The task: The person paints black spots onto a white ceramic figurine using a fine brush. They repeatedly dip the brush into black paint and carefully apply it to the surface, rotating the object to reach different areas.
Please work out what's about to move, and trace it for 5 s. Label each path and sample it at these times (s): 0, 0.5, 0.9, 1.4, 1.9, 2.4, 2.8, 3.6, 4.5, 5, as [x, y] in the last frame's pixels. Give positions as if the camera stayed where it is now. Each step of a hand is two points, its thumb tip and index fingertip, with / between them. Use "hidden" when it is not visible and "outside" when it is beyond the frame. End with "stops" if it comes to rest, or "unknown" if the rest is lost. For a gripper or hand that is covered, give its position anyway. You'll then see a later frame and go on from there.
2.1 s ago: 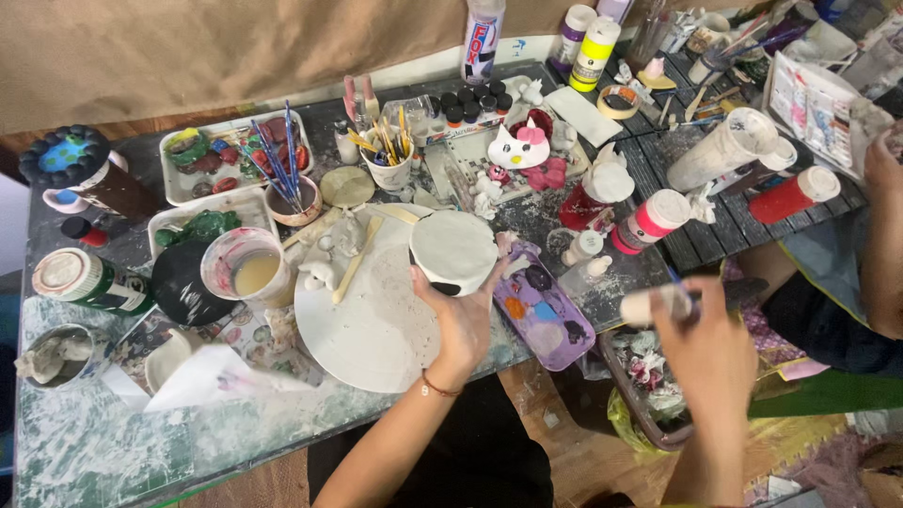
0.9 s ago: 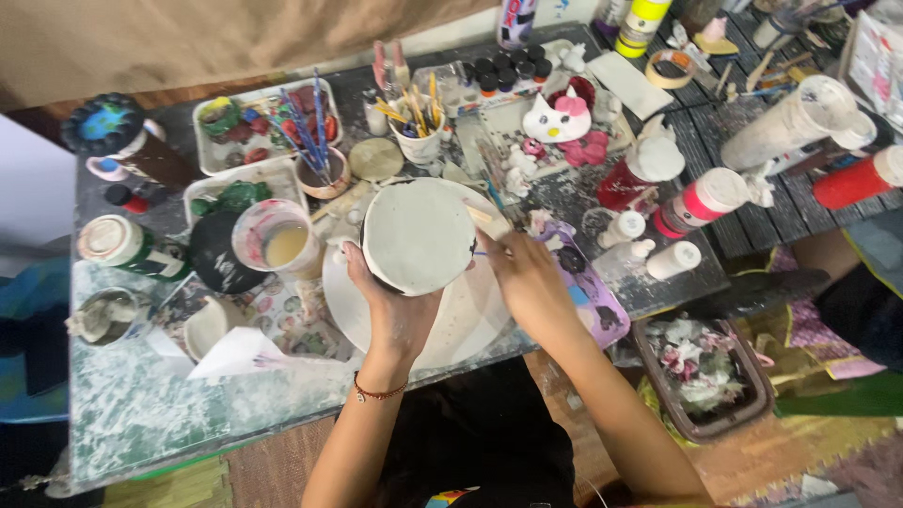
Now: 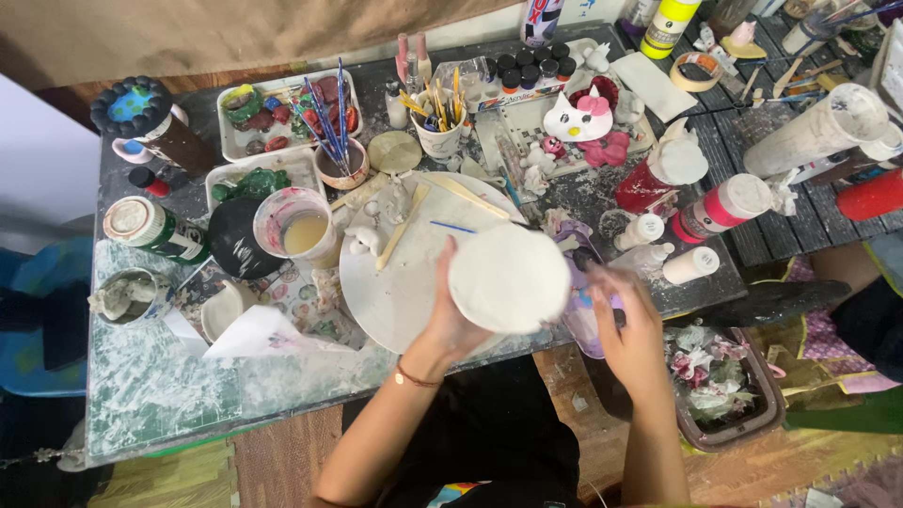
white ceramic bowl with black spots: [508, 279] [561, 296] [557, 295] [554, 298] [493, 259] [438, 247] [440, 250] [387, 257] [354, 259] [436, 217]
purple paint palette: [581, 289] [581, 289] [581, 289] [581, 289] [581, 289] [581, 289] [575, 290] [464, 321] stops
small white clay bone: [563, 248] [563, 248] [563, 248] [563, 248] [563, 248] [563, 248] [563, 248] [563, 248] [449, 250] [482, 219]
left hand: [442, 239]/[519, 236] [515, 292]/[540, 272] [517, 296]/[532, 259] [522, 310]/[524, 266] [471, 266]/[468, 243] [412, 256]/[423, 229] [422, 260]/[416, 236] [371, 276]/[358, 245] [336, 275]/[330, 247] [422, 221]/[414, 207]
right hand: [596, 290]/[596, 267] [600, 320]/[619, 286] [561, 392]/[662, 294] [540, 363]/[605, 312] [701, 311]/[671, 321] [622, 295]/[631, 281] [562, 338]/[626, 290] [496, 367]/[518, 279] [458, 259]/[444, 243] [533, 226]/[547, 201]

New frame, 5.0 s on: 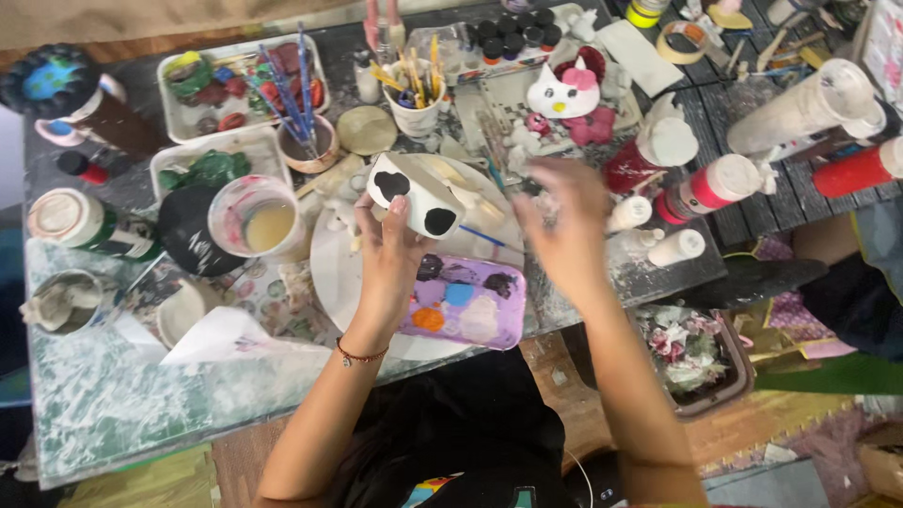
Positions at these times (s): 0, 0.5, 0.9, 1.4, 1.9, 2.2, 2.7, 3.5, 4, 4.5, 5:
white ceramic bowl with black spots: [415, 196] [454, 175] [429, 168] [345, 246] [350, 271] stops
clear spray bottle: [634, 246] [621, 252] [562, 314] [513, 330] [504, 314] [460, 288] [453, 278] [440, 283] [442, 282] stops
left hand: [400, 201]/[390, 184] [439, 176]/[423, 163] [413, 171]/[393, 146] [339, 273]/[304, 238] [338, 301]/[316, 270] [348, 298]/[319, 276] stops
right hand: [520, 205]/[536, 178] [610, 247]/[641, 233] [544, 323]/[581, 243] [532, 329]/[485, 271] [481, 313]/[490, 256] [452, 312]/[435, 272] [446, 300]/[430, 263] [434, 304]/[411, 274] [436, 302]/[414, 269] stops

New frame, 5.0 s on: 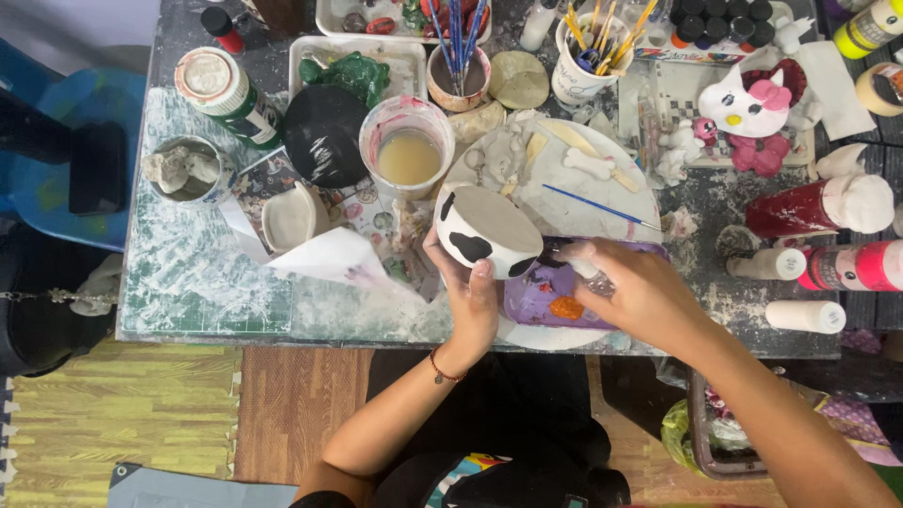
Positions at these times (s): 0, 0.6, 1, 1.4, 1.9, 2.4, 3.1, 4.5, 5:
clear spray bottle: [593, 275] [603, 283] [610, 286] [628, 293] [757, 298] [731, 281] stops
thin blue paintbrush: [600, 206] [600, 206] [600, 206] [600, 206] [600, 206] [600, 206] outside outside hidden
right hand: [574, 292]/[563, 255] [575, 298]/[576, 256] [584, 292]/[582, 259] [596, 305]/[599, 266] [719, 290]/[794, 267] [641, 241]/[649, 217] outside outside outside

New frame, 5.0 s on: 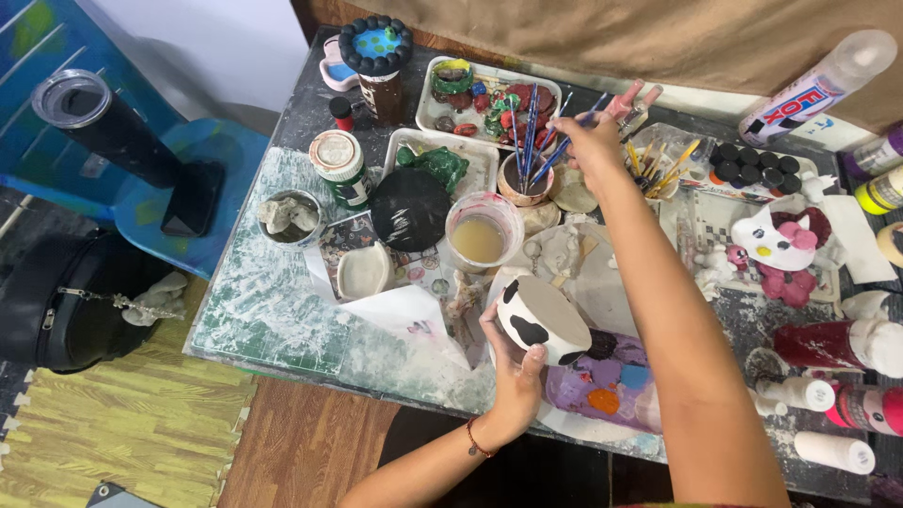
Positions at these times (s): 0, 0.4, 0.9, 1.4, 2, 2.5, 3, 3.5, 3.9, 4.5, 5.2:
white ceramic bowl with black spots: [543, 317] [542, 319] [540, 318] [540, 317] [539, 321] [541, 340] stops
blue paintbrush with dark bristles: hidden [568, 125] [564, 128] [568, 136] [622, 269] [683, 424] [669, 430] [656, 424] [654, 423] [659, 417] [666, 412]
left hand: [542, 345]/[502, 296] [542, 346]/[501, 297] [540, 345]/[501, 297] [539, 343]/[498, 296] [535, 346]/[501, 303] [536, 369]/[497, 323] stops
right hand: [555, 122]/[576, 119] [579, 87]/[578, 102] [580, 83]/[584, 82] [577, 94]/[590, 91] [785, 233]/[782, 236] [723, 464]/[734, 452] [663, 424]/[665, 416] [655, 423]/[655, 415] [651, 419]/[650, 411] [656, 413]/[657, 411] [665, 407]/[663, 405]

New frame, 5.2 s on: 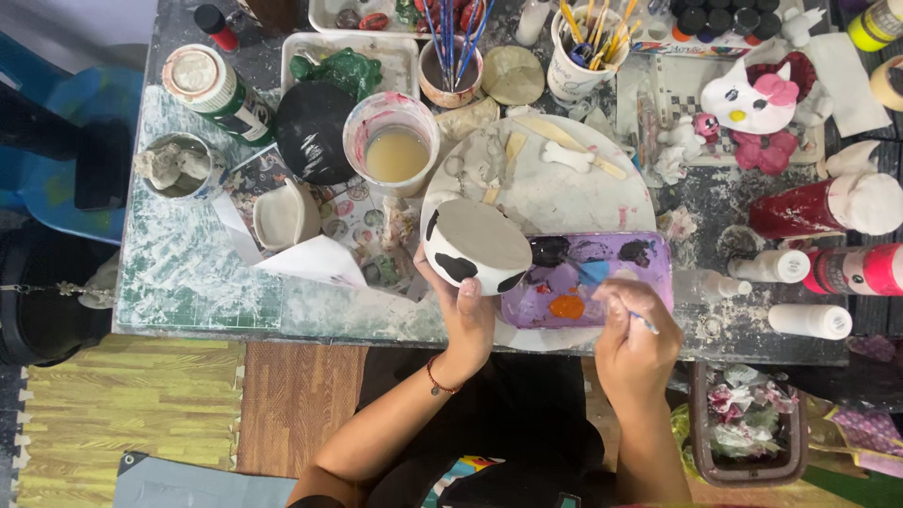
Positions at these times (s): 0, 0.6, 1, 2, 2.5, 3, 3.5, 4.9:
white ceramic bowl with black spots: [477, 246] [477, 246] [477, 245] [345, 272] [310, 306] [339, 277] [327, 274] [333, 287]
blue paintbrush with dark bristles: [612, 296] [619, 293] [606, 291] [595, 296] [480, 303] [559, 306] [568, 310] [604, 299]
left hand: [469, 280]/[433, 235] [472, 280]/[430, 236] [474, 277]/[430, 236] [350, 303]/[286, 268] [343, 323]/[224, 315] [383, 302]/[266, 270] [371, 304]/[267, 228] [453, 305]/[453, 290]
right hand: [611, 292]/[610, 290] [617, 283]/[615, 279] [607, 283]/[602, 281] [614, 311]/[615, 294] [501, 331]/[512, 314] [568, 319]/[592, 318] [577, 322]/[600, 326] [606, 308]/[623, 306]

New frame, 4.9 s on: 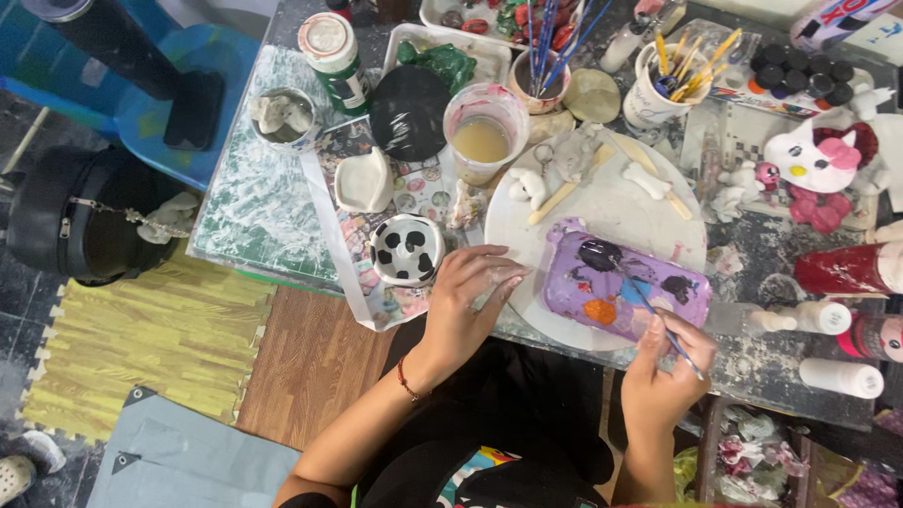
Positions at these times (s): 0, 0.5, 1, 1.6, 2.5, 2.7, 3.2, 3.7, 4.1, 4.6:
blue paintbrush with dark bristles: [655, 315] [658, 315] [666, 315] [666, 323] [665, 318] [680, 321] [854, 454] outside outside [840, 35]
left hand: [515, 287]/[521, 271] [576, 333]/[568, 242] [579, 323]/[565, 230] [581, 322]/[566, 228] [586, 321]/[569, 227] [590, 322]/[583, 232] [644, 306]/[630, 292] [723, 235]/[713, 218] [711, 272]/[710, 264] [760, 71]/[775, 49]
right hand: [655, 323]/[673, 324] [655, 317]/[671, 318] [662, 320]/[677, 319] [660, 323]/[666, 316] [660, 321]/[666, 313] [683, 333]/[692, 329] [889, 469]/[879, 452] outside [900, 364]/outside [800, 76]/[821, 54]

